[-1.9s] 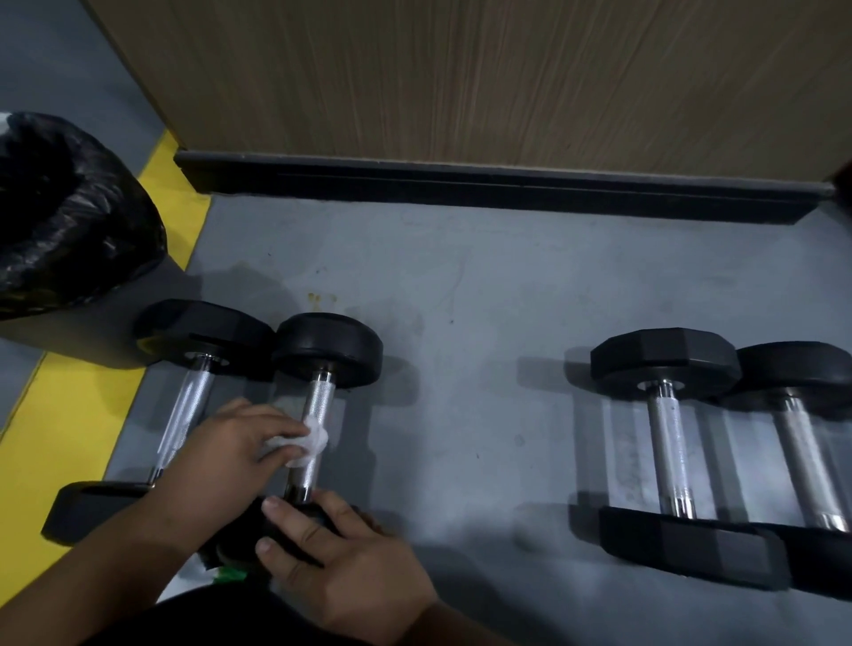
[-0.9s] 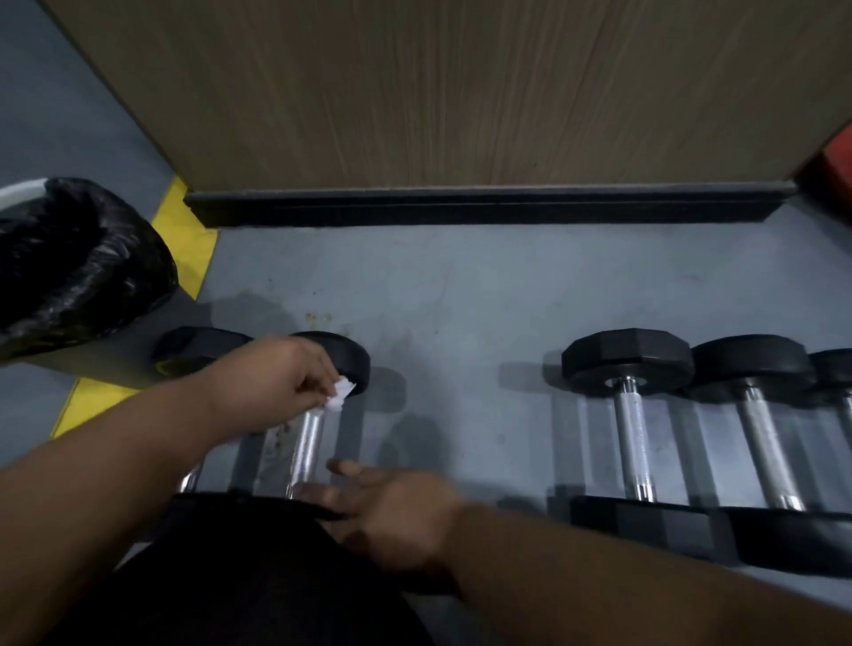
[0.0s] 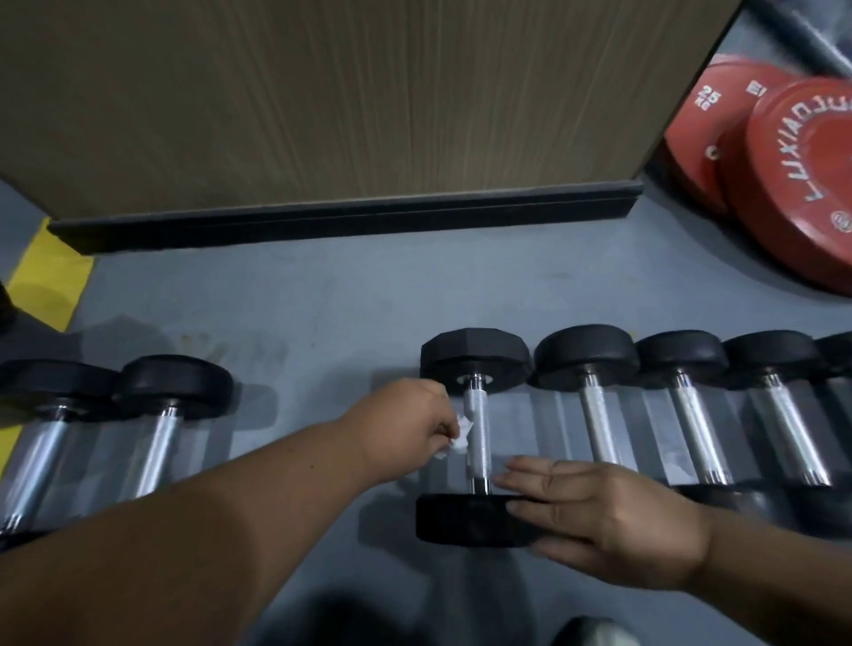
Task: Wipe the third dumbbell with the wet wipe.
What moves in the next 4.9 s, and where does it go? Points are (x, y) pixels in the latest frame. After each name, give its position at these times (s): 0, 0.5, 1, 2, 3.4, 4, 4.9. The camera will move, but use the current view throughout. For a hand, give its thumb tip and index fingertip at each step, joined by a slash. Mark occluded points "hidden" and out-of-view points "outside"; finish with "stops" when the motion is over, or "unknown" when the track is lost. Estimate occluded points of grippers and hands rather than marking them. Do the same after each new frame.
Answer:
white wet wipe: (459, 434) (494, 471) (499, 427) (494, 464) (492, 464) (490, 452) (492, 456)
left hand: (446, 439)/(456, 436) (481, 484)/(496, 479) (497, 437)/(500, 429) (490, 477)/(491, 476) (490, 468)/(486, 468) (488, 455)/(479, 453) (482, 462)/(491, 462)
right hand: (527, 535)/(506, 491) (495, 539)/(482, 494) (512, 532)/(490, 493) (509, 536)/(487, 498) (503, 538)/(483, 498) stops

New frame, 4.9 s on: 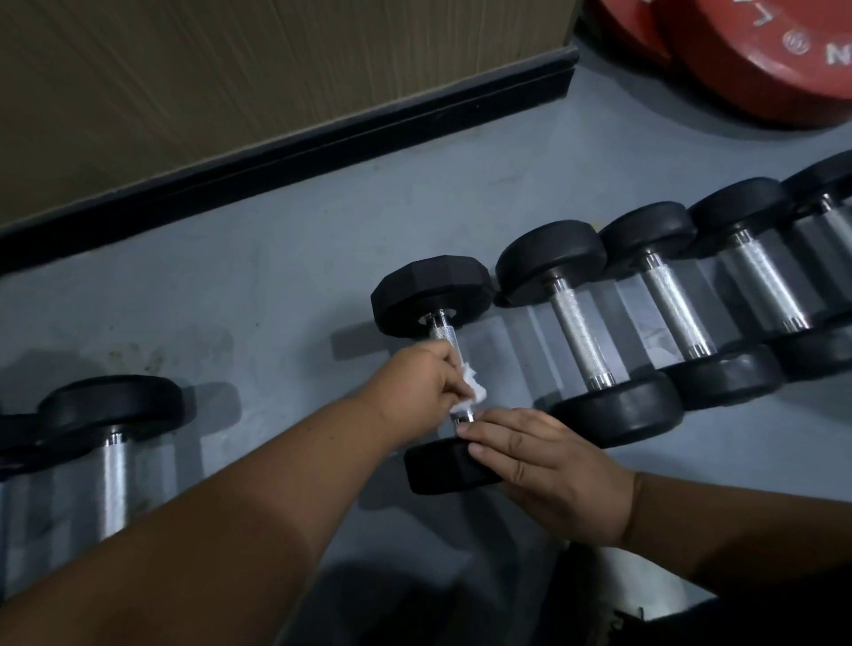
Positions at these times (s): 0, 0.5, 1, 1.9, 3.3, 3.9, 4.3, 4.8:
white wet wipe: (471, 390) (482, 399) (484, 397) (466, 375) (462, 357) (464, 352) (481, 401) (467, 346)
left hand: (462, 400)/(471, 397) (472, 407)/(487, 405) (471, 408)/(484, 405) (459, 384)/(466, 376) (454, 370)/(465, 361) (450, 356)/(463, 353) (461, 425)/(474, 427) (460, 360)/(470, 355)

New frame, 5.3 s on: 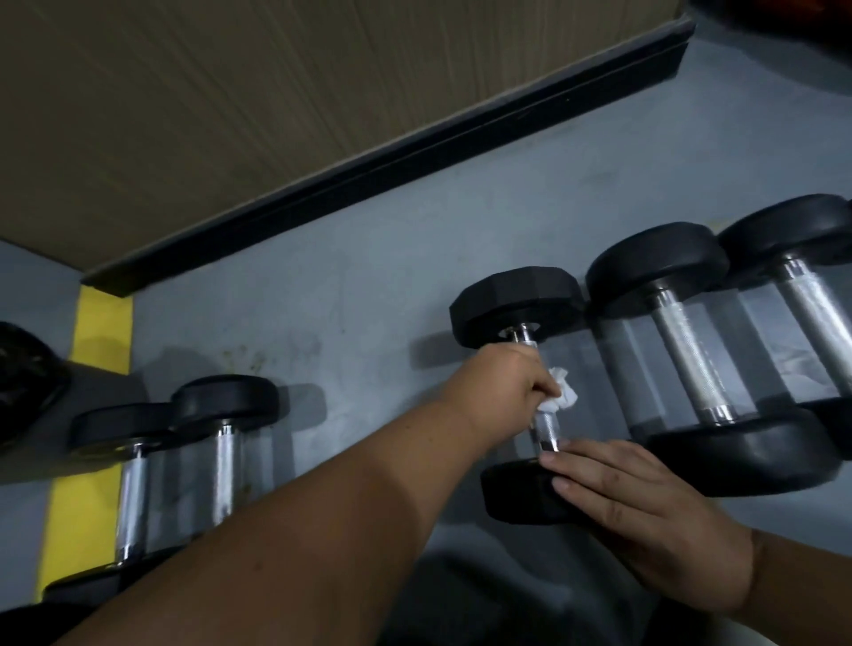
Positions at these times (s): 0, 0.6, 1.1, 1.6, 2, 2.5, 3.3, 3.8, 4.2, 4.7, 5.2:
white wet wipe: (559, 392) (564, 423) (548, 367) (558, 386) (562, 395) (553, 366) (549, 369) (566, 430) (549, 353) (564, 409) (570, 416)
left hand: (549, 392)/(560, 390) (543, 438)/(562, 437) (536, 377)/(547, 374) (550, 388)/(557, 390) (547, 402)/(560, 401) (541, 365)/(555, 367) (523, 370)/(545, 372) (537, 445)/(559, 448) (529, 357)/(548, 358) (537, 402)/(559, 408) (545, 421)/(566, 424)
right hand: (583, 500)/(548, 463) (560, 509)/(521, 461) (574, 498)/(543, 447) (559, 547)/(524, 482) (573, 493)/(540, 446) (572, 493)/(537, 444) (583, 503)/(543, 470) (568, 508)/(540, 468) (574, 505)/(544, 471) (574, 499)/(544, 467) (575, 500)/(546, 463)

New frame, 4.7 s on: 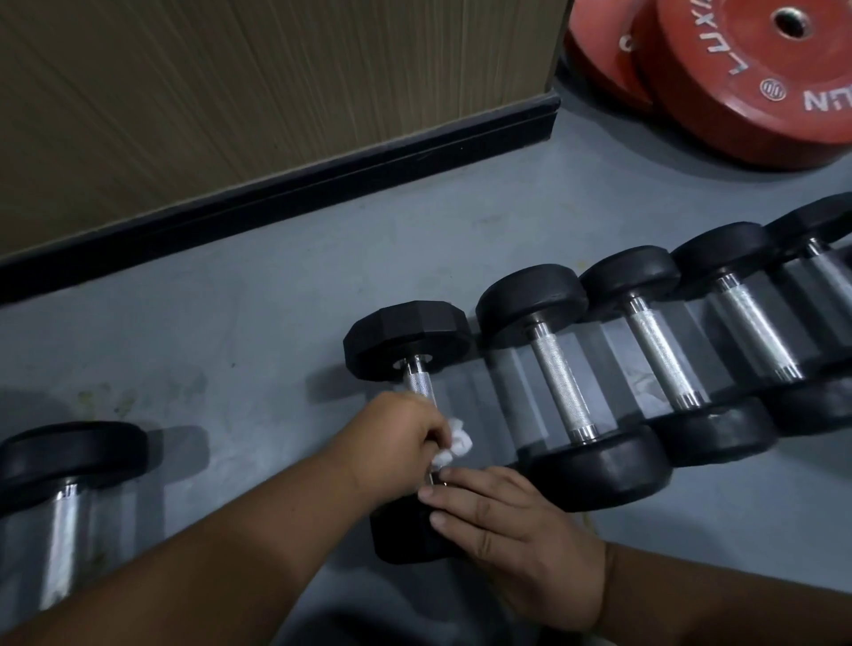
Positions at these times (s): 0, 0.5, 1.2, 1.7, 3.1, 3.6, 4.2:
white wet wipe: (455, 441) (461, 448) (442, 388) (460, 447) (430, 394) (426, 460) (413, 399)
black dumbbell with faceted heads: (425, 424) (428, 422) (432, 427) (427, 424) (414, 429) (395, 429) (397, 433)
left hand: (430, 436)/(451, 440) (438, 454)/(456, 456) (427, 400)/(443, 399) (441, 448)/(459, 445) (413, 402)/(424, 396) (415, 469)/(420, 461) (400, 411)/(412, 405)
right hand: (462, 532)/(433, 502) (464, 532)/(435, 498) (462, 529)/(434, 499) (462, 529)/(431, 498) (426, 542)/(392, 517) (399, 555)/(368, 534) (407, 550)/(370, 537)

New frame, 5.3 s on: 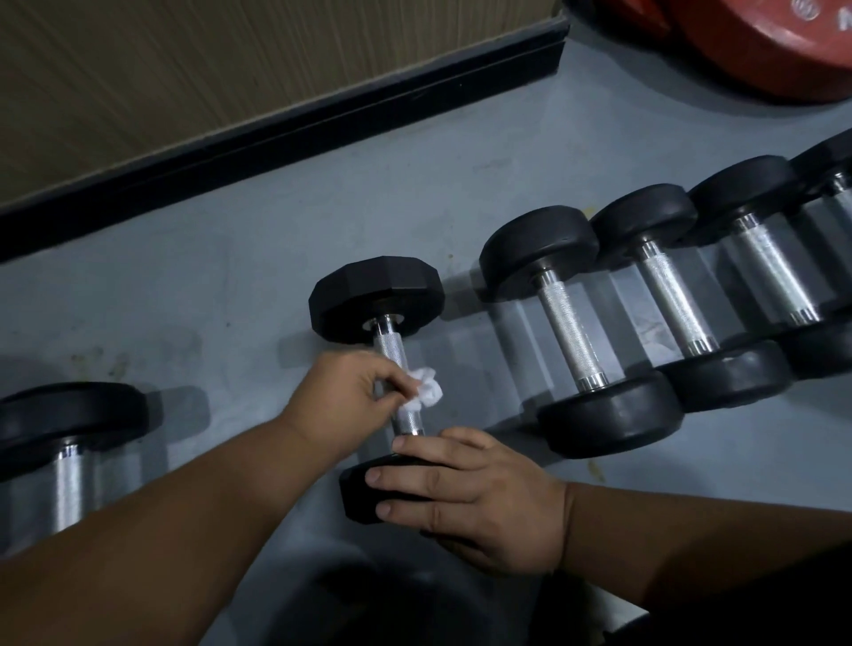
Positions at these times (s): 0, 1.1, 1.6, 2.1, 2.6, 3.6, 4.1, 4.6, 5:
white wet wipe: (425, 389) (431, 419) (402, 331) (431, 421) (411, 390) (420, 425) (400, 393) (383, 357) (395, 428)
black dumbbell with faceted heads: (398, 381) (397, 380) (398, 383) (394, 380) (392, 382) (386, 383) (378, 386) (366, 389) (352, 387)
left hand: (409, 399)/(421, 393) (410, 429)/(421, 423) (383, 335)/(393, 327) (401, 431)/(420, 424) (393, 392)/(401, 380) (404, 436)/(417, 431) (383, 393)/(393, 384) (366, 358)/(376, 351) (382, 440)/(386, 430)
right hand: (423, 508)/(383, 489) (431, 501)/(388, 487) (434, 491)/(404, 469) (437, 492)/(406, 470) (425, 490)/(392, 474) (405, 497)/(378, 481) (386, 500)/(355, 490) (365, 509)/(329, 500) (358, 508)/(327, 499)

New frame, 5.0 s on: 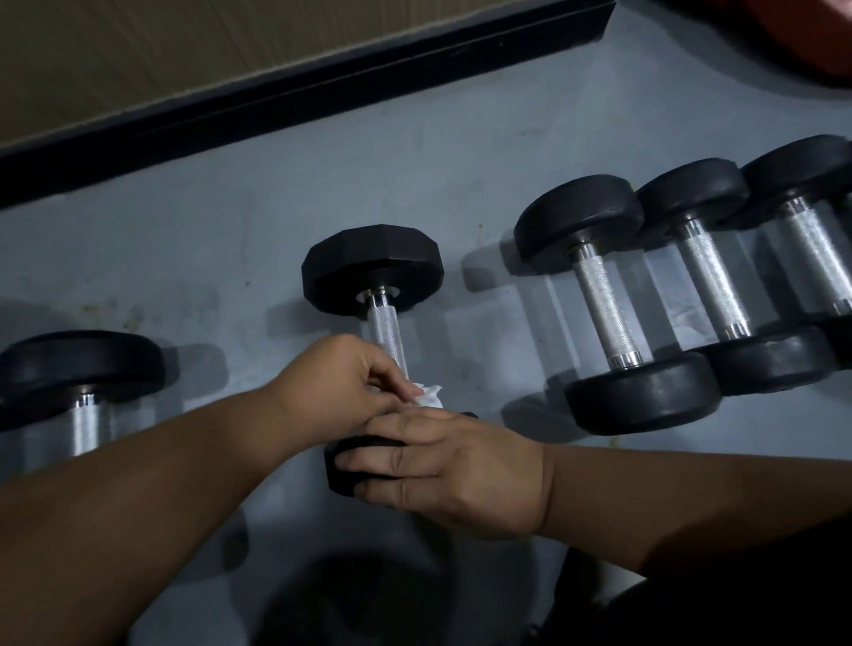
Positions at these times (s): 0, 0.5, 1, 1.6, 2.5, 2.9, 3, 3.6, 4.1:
white wet wipe: (427, 396) (408, 315) (417, 395) (416, 358) (419, 354) (421, 373) (414, 336) (428, 399) (420, 383)
left hand: (413, 407)/(418, 397) (391, 314)/(401, 306) (397, 393)/(409, 390) (395, 359)/(407, 354) (404, 361)/(413, 356) (404, 360)/(416, 357) (400, 327)/(412, 326) (409, 406)/(419, 405) (408, 374)/(415, 370)
right hand: (391, 472)/(359, 462) (429, 471)/(391, 463) (425, 476)/(387, 463) (427, 474)/(390, 463) (428, 470)/(390, 462) (422, 473)/(384, 462) (423, 473)/(385, 464) (426, 474)/(388, 462) (420, 473)/(380, 464)

